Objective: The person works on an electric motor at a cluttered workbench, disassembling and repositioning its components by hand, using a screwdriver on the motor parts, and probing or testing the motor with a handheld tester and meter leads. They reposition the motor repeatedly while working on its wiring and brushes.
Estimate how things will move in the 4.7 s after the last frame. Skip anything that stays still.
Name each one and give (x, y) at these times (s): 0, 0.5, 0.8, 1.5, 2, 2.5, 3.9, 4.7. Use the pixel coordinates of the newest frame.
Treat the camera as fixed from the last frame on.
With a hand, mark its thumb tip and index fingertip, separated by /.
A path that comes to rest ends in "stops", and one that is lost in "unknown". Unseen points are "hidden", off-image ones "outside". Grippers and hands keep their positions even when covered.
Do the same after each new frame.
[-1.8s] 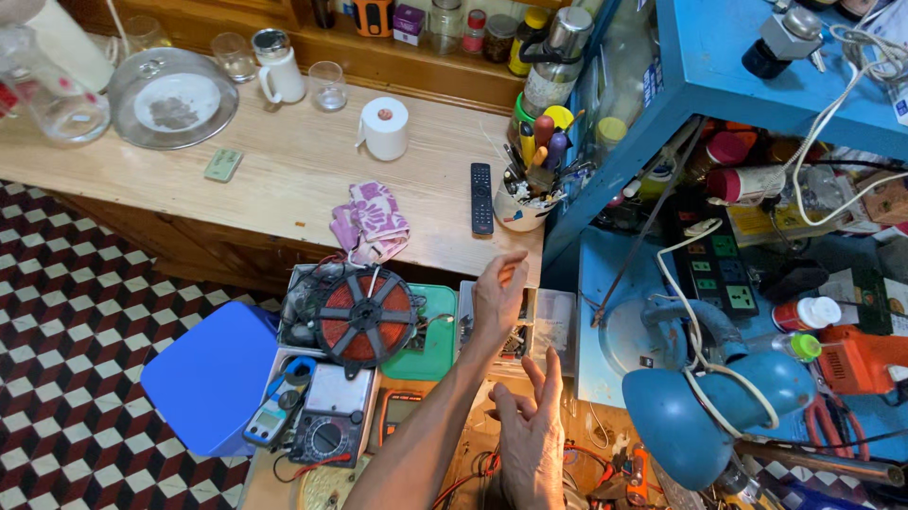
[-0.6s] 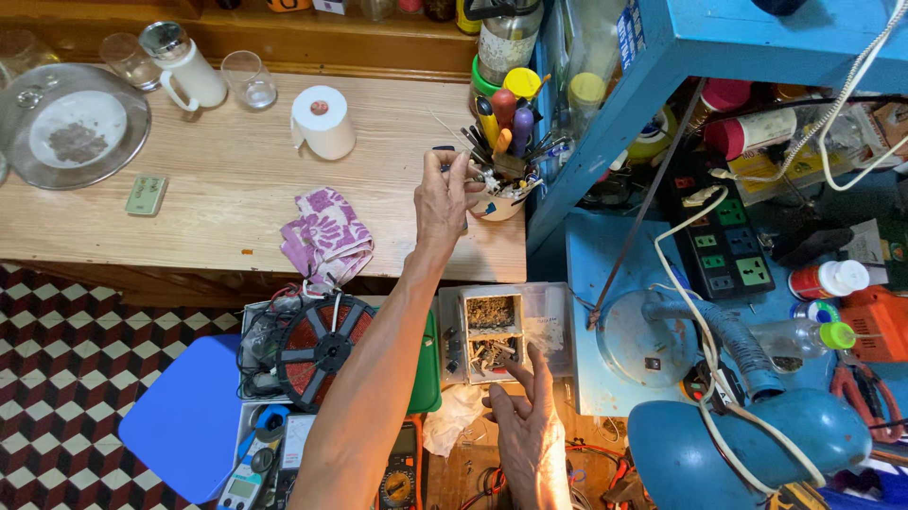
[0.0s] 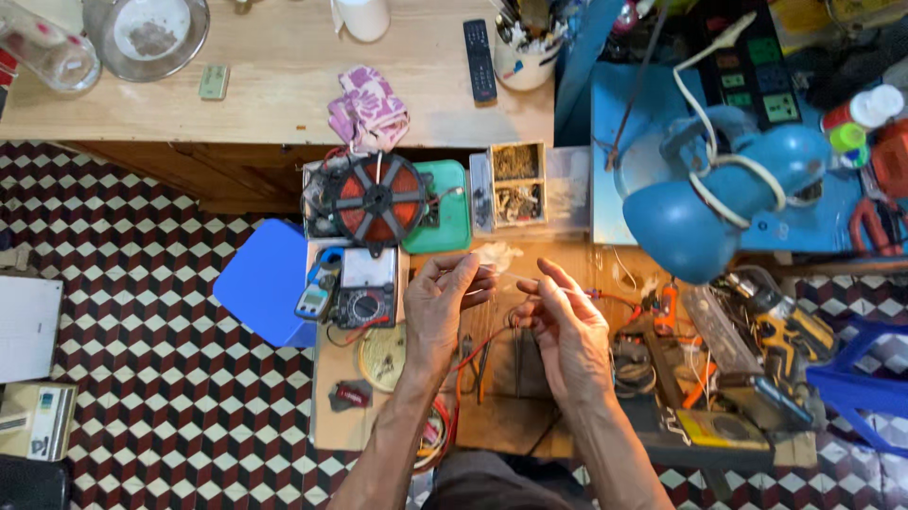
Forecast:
long white cotton swab: (504, 279) (535, 452) (553, 468) (584, 466) (617, 447) (632, 392) (646, 363) (657, 363)
left hand: (469, 259)/(471, 259) (529, 450)/(546, 440) (547, 464)/(561, 464) outside (560, 473)/(567, 454) (591, 434)/(594, 414) (595, 381)/(593, 379) (596, 377)/(597, 375)
right hand: (551, 285)/(540, 264) outside/(544, 478) (581, 447)/(566, 423) (604, 433)/(594, 421) (616, 445)/(604, 429) (624, 400)/(608, 392) (622, 372)/(610, 363) (631, 369)/(617, 362)

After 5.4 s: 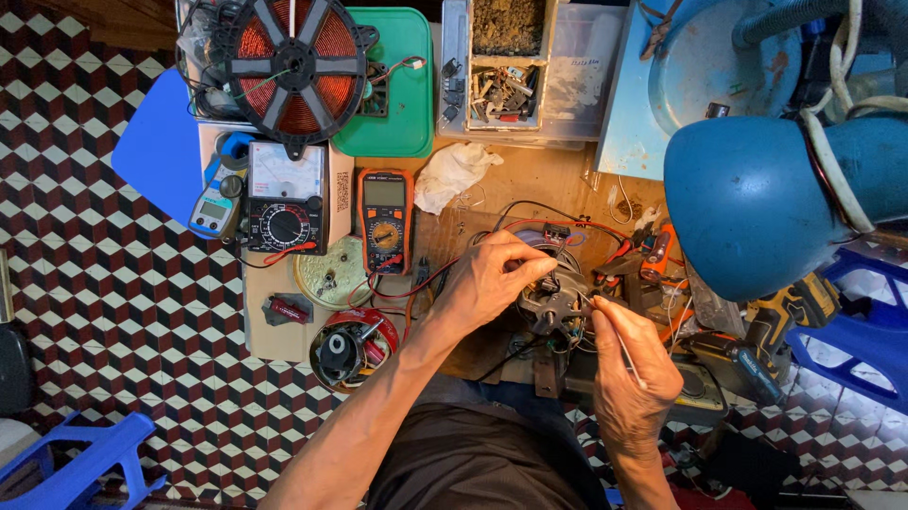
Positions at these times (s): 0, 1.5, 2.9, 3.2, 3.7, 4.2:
long white cotton swab: (623, 350) (562, 340) (573, 317) (574, 299) (566, 278) (564, 232)
left hand: (547, 267)/(544, 258) (560, 264)/(556, 261) (562, 265)/(559, 260) (558, 262)/(558, 258) (492, 297)/(498, 282) (507, 322)/(504, 300)
right hand: (598, 318)/(601, 300) (558, 335)/(558, 311) (562, 303)/(565, 288) (559, 285)/(562, 273) (549, 279)/(550, 268) (550, 274)/(550, 265)

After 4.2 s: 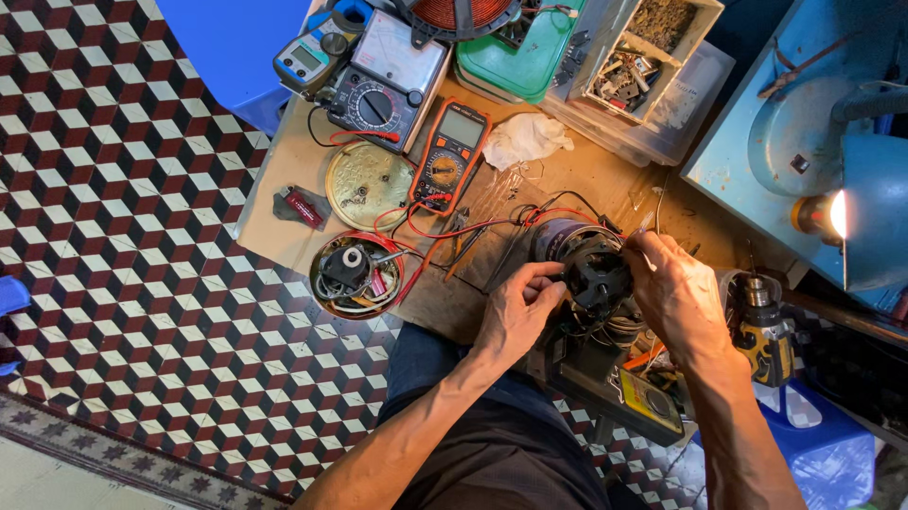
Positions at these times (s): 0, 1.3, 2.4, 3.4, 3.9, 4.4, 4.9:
long white cotton swab: (657, 221) (595, 288) (616, 250) (636, 252) stops
electric motor with metal end bracket: (589, 268) (624, 301) (599, 289) (586, 286) stops
left hand: (560, 289)/(558, 271) (623, 292)/(633, 270) (613, 269)/(617, 261) (614, 265)/(615, 253) (613, 269)/(614, 255) (612, 272)/(617, 257) (614, 271)/(608, 256)
right hand: (627, 255)/(629, 247) (723, 367)/(725, 350) (660, 387)/(658, 373) (522, 423)/(528, 409) (508, 433)/(516, 416) stops

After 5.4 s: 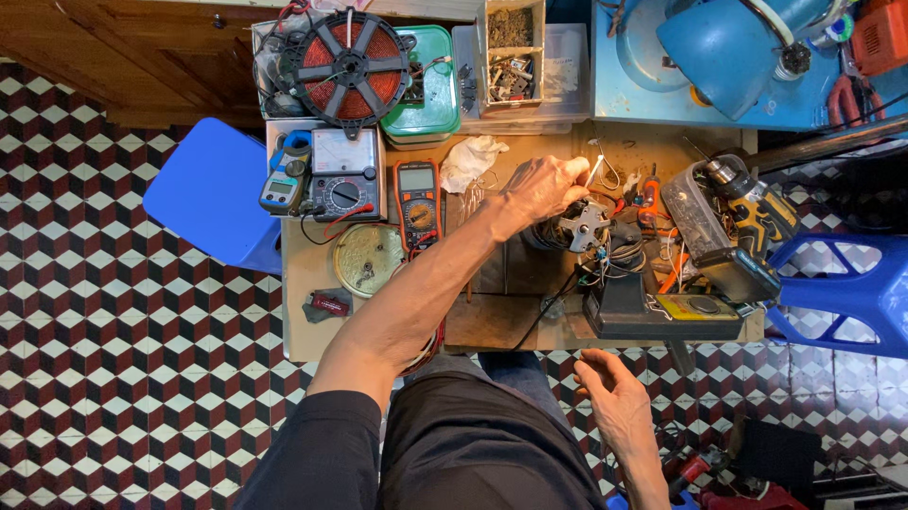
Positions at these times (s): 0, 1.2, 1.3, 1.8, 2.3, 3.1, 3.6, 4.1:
long white cotton swab: (592, 174) (595, 179) (588, 179) (582, 158) (533, 217) (516, 332) (579, 366) (571, 373)
left hand: (586, 193)/(577, 184) (585, 193)/(581, 188) (585, 192)/(577, 187) (586, 155)/(576, 156) (534, 221)/(549, 225) (531, 347)/(540, 346) (604, 382)/(609, 377) (464, 353)/(457, 354)
right hand: (580, 365)/(583, 352) (559, 361)/(564, 351) (558, 360)/(563, 350) (563, 358)/(566, 350) (610, 269)/(591, 249) (581, 365)/(566, 349) (643, 391)/(630, 368) (622, 387)/(609, 368)

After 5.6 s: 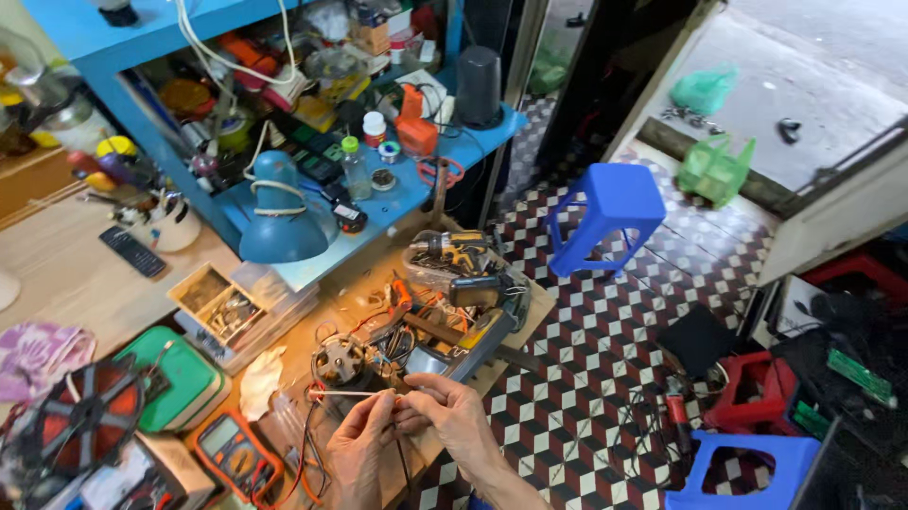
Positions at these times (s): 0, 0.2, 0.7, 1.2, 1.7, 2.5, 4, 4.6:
long white cotton swab: (350, 394) (348, 387) (300, 403) (311, 400) (271, 400) (304, 329) (326, 368) (330, 380)
black headlamp with orange rim and white label: (348, 217) (348, 217) (348, 217) (348, 217) (348, 217) (384, 311) (321, 351) (330, 359)
left hand: (382, 401)/(389, 394) (380, 396)/(384, 388) (293, 391)/(289, 390) (301, 380)/(297, 378) (286, 404)/(284, 398) (315, 322)/(310, 317) (323, 356)/(319, 341) (329, 365)/(324, 351)
right hand: (416, 394)/(405, 381) (415, 394)/(409, 379) (404, 286)/(409, 276) (368, 252)/(378, 227) (347, 240)/(362, 206) (381, 333)/(409, 298) (334, 390)/(336, 339) (342, 398)/(342, 347)

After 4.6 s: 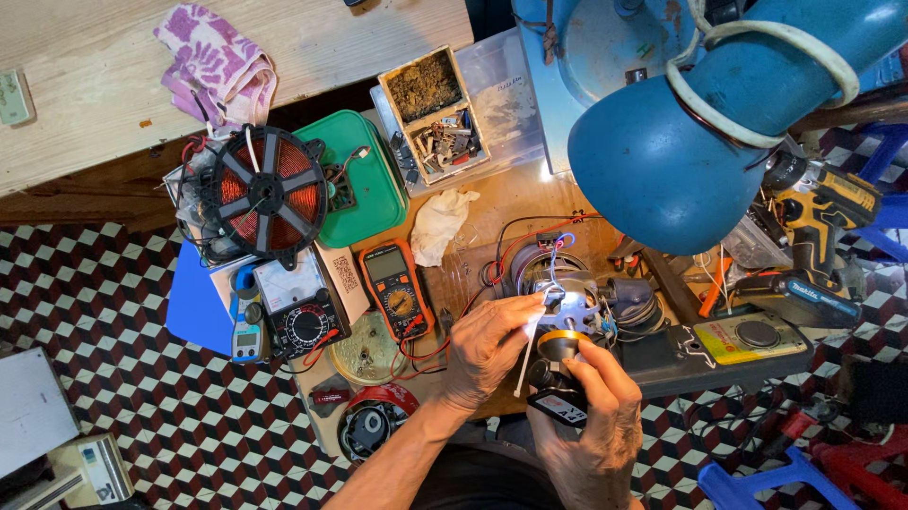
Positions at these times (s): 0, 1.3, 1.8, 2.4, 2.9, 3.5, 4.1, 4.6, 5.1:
long white cotton swab: (528, 354) (553, 340) (554, 339) (559, 330) (549, 322) (562, 311) (564, 305) stops
black headlamp with orange rim and white label: (559, 380) (590, 351) (590, 343) (606, 360) (575, 340) (606, 302) (606, 316) (610, 317) (615, 319)
left hand: (532, 325)/(536, 311) (556, 324)/(556, 304) (558, 321)/(556, 299) (563, 318)/(562, 304) (551, 309)/(550, 295) (564, 295)/(566, 282) stops
right hand: (533, 389)/(576, 357) (580, 373)/(605, 324) (578, 356)/(609, 313) (577, 359)/(623, 326) (570, 348)/(587, 309) (614, 314)/(619, 268) (610, 328)/(618, 280) (609, 327)/(624, 280) (608, 331)/(629, 282)

